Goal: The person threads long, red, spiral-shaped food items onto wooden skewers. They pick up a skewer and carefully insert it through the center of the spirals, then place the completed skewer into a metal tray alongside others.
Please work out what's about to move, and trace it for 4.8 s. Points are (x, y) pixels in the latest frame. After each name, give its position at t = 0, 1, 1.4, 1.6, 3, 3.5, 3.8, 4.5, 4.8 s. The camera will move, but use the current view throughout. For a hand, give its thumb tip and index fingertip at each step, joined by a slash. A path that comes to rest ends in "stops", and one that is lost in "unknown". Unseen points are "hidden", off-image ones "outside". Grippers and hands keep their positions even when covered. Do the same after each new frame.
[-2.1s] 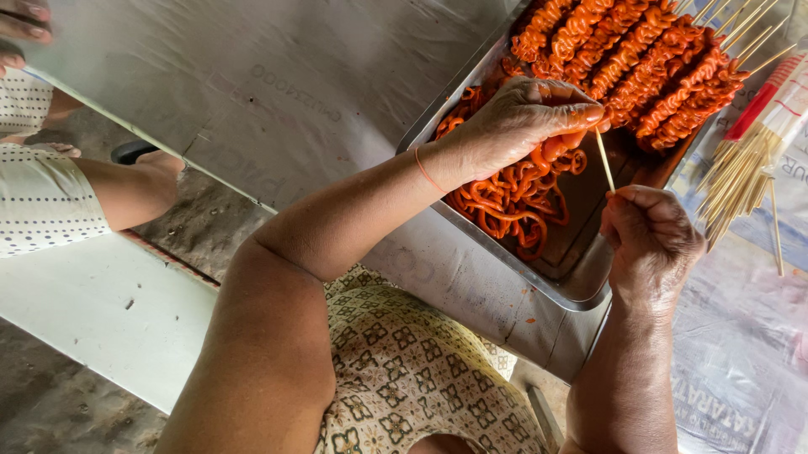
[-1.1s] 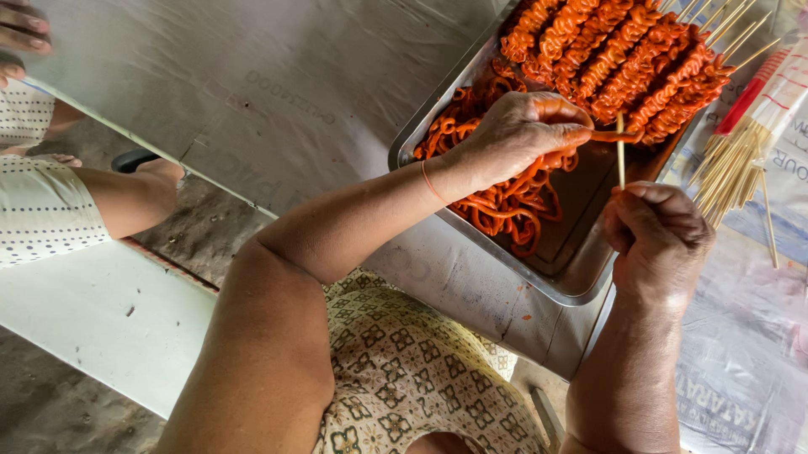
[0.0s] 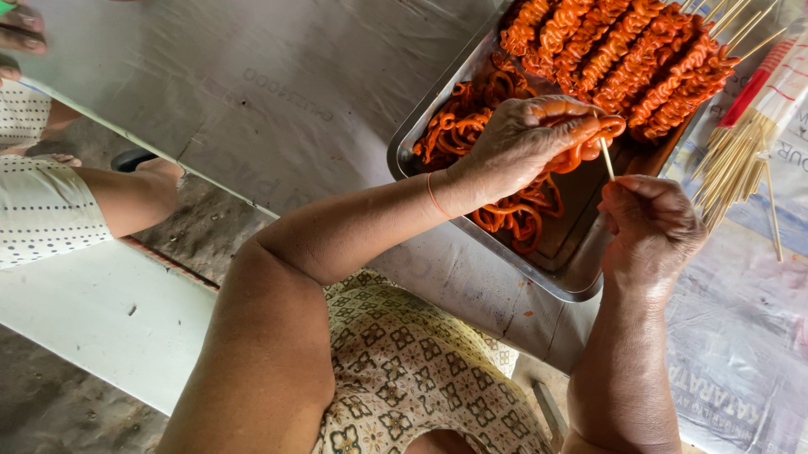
wooden skewer: (607, 158) (607, 160) (602, 158) (604, 157) (612, 141) (599, 153) (601, 153) (602, 142) (595, 139)
red spiral food strand: (591, 139) (583, 137) (580, 134) (587, 132) (603, 128) (586, 141) (588, 143) (594, 124) (589, 125)
left hand: (598, 126)/(614, 128) (577, 107)/(590, 100) (579, 109)/(590, 102) (581, 115)/(596, 108) (577, 120)/(583, 115) (561, 96)/(571, 96) (560, 104)/(569, 99) (574, 104)/(581, 100) (578, 111)/(587, 106)
right hand: (613, 189)/(625, 186) (618, 192)/(633, 197) (615, 191)/(627, 194) (612, 194)/(626, 193) (630, 189)/(632, 186) (631, 184)/(638, 186) (642, 192)/(644, 191) (620, 179)/(626, 189) (615, 183)/(616, 186)

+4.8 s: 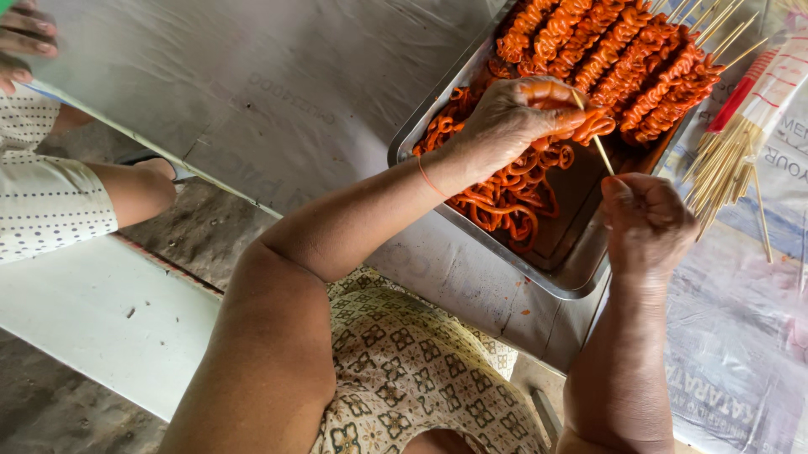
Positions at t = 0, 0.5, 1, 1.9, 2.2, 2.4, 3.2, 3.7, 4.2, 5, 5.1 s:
wooden skewer: (596, 140) (599, 145) (604, 142) (599, 141) (595, 140) (598, 140) (589, 138) (594, 136) (591, 134) (576, 128) (568, 130)
red spiral food strand: (591, 126) (587, 131) (593, 124) (590, 124) (582, 123) (585, 124) (581, 119) (583, 113) (579, 114) (591, 151) (585, 151)
left hand: (580, 111)/(589, 107) (564, 89)/(573, 90) (564, 92)/(573, 86) (565, 94)/(567, 90) (553, 80)/(563, 79) (555, 86)/(565, 78) (573, 98)/(579, 91) (581, 95)/(592, 84) (576, 88)/(592, 87) (606, 167)/(608, 155) (606, 165)/(597, 162)
right hand: (615, 183)/(616, 186) (625, 190)/(628, 188) (630, 189)/(634, 187) (620, 184)/(630, 189) (620, 186)/(631, 188) (622, 187)/(633, 190) (606, 181)/(605, 182) (607, 180)/(606, 179) (605, 180)/(609, 179) (603, 180)/(606, 185) (597, 180)/(602, 188)

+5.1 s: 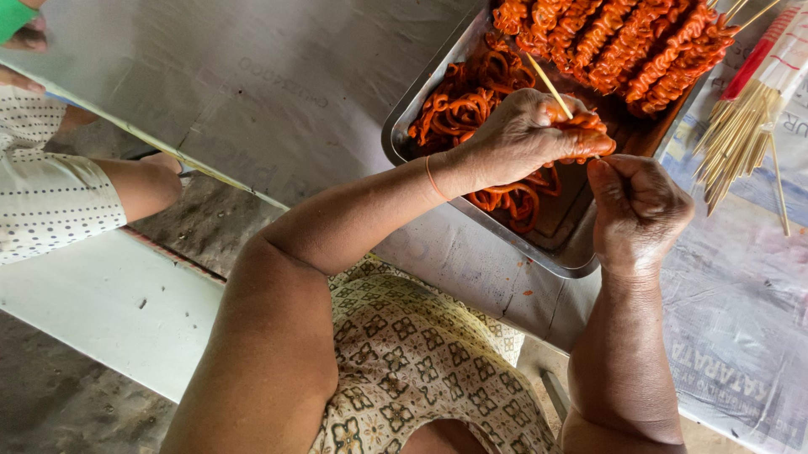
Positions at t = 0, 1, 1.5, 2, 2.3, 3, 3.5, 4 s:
wooden skewer: (567, 112) (726, 100) (744, 92) (684, 63) (632, 74) (603, 96) (600, 100) (588, 107)
red spiral food strand: (585, 134) (726, 97) (743, 91) (674, 94) (636, 104) (614, 124) (612, 129) (601, 133)
red spiral food strand: hidden hidden hidden hidden (550, 40) (554, 27) (551, 46) (545, 62)
left hand: (605, 147)/(597, 144) (536, 190)/(521, 197) unknown
right hand: (598, 163)/(603, 171) (705, 145)/(703, 154) (716, 139)/(714, 150) (668, 141)/(664, 149) (644, 145)/(642, 145) (632, 160)/(625, 162) (628, 167)/(624, 166) (620, 167)/(617, 166)

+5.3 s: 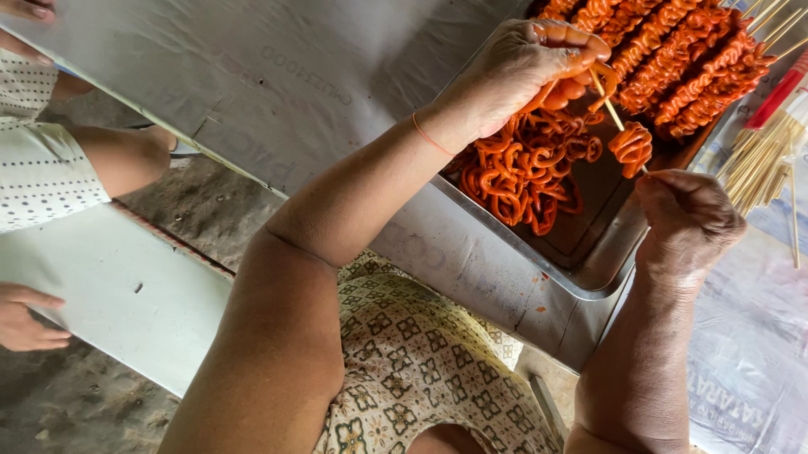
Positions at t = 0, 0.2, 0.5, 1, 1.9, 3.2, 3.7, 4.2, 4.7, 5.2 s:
wooden skewer: (619, 124) (624, 124) (627, 121) (635, 114) (626, 119) (615, 122) (617, 116) stops
red spiral food strand: (591, 79) (593, 78) (598, 75) (605, 92) (600, 89) (592, 94) (602, 96) (598, 90) (603, 91) (607, 91)
left hand: (589, 52)/(600, 53) (590, 51)/(600, 48) (591, 48)/(605, 43) (592, 91)/(600, 87) (591, 60)/(600, 55) (587, 57)/(595, 53) (607, 76)/(613, 77) (585, 60)/(592, 59) (588, 58)/(595, 55) (599, 80)/(606, 74)
right hand: (653, 187)/(656, 183) (655, 187)/(660, 184) (651, 182)/(660, 184) (658, 176)/(664, 176) (658, 180)/(669, 179) (646, 187)/(654, 181) (638, 181)/(645, 179) (653, 180)/(659, 180) stops

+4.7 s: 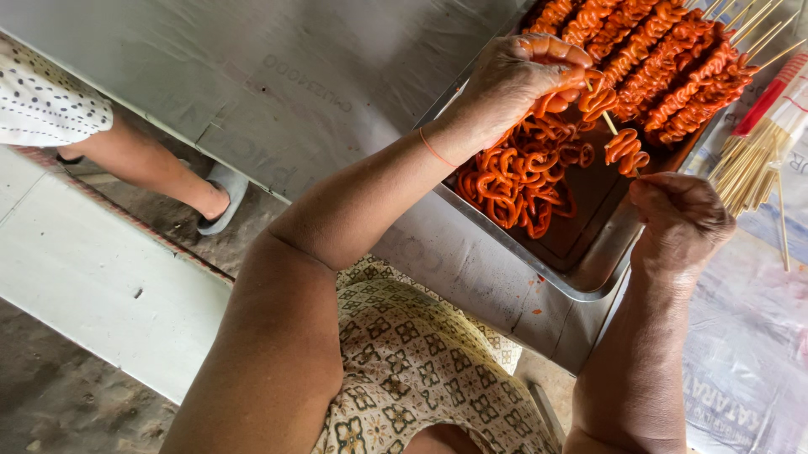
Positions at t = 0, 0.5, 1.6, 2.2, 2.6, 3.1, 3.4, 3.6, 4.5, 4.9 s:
wooden skewer: (612, 127) (612, 123) (602, 130) (601, 120) (609, 120) (598, 122) (596, 120) (626, 112) (689, 110) (617, 126)
red spiral food strand: (626, 151) (624, 151) (619, 154) (613, 146) (621, 149) (614, 149) (609, 147) (632, 140) (689, 136) (630, 151)
red spiral food strand: (595, 98) (599, 98) (584, 101) (586, 95) (605, 120) (597, 117) (593, 116) (622, 102) (687, 98) (611, 121)
left hand: (580, 67)/(587, 64) (591, 88)/(597, 82) (577, 64)/(583, 61) (587, 68)/(596, 64) (610, 101)/(616, 100) (617, 132)/(605, 132) (614, 117)/(592, 127) (614, 114)/(605, 117) (579, 117)/(585, 89) (593, 136)/(604, 122)
right hand: (645, 185)/(650, 185) (641, 184)/(645, 179) (639, 190)/(644, 185) (627, 183)/(632, 175) (630, 179)/(637, 177) (622, 179)/(627, 179) (620, 176)/(624, 179) (642, 174)/(645, 178) (694, 184)/(695, 185) (645, 182)/(647, 180)

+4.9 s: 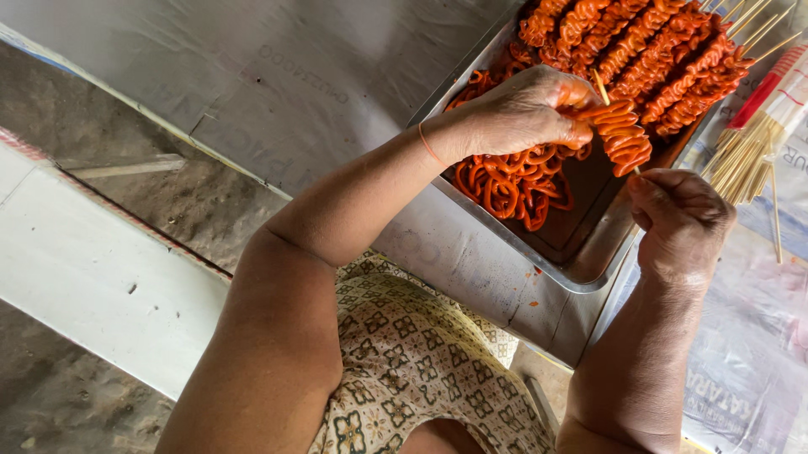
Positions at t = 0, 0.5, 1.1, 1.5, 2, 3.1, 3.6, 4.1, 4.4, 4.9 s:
wooden skewer: (616, 124) (623, 128) (625, 131) (623, 128) (625, 126) (612, 128) (608, 123) (631, 116) (614, 125) (614, 123)
red spiral food strand: (610, 119) (610, 119) (615, 122) (615, 116) (618, 112) (602, 115) (602, 112) (621, 100) (603, 111) (601, 109)
left hand: (592, 133)/(603, 119) (583, 78)/(594, 77) (583, 66)/(592, 65) (582, 65)/(592, 65) (600, 82)/(608, 86) (581, 58)/(588, 59) (595, 85)/(603, 79) (593, 83)/(600, 79) (585, 64)/(589, 66) (584, 61)/(588, 60)
right hand: (642, 180)/(645, 178) (662, 182)/(664, 181) (664, 189)/(668, 186) (653, 181)/(658, 181) (646, 177)/(650, 178) (641, 181)/(654, 187) (626, 177)/(641, 180) (653, 173)/(654, 172) (647, 184)/(653, 182) (646, 181)/(655, 184)

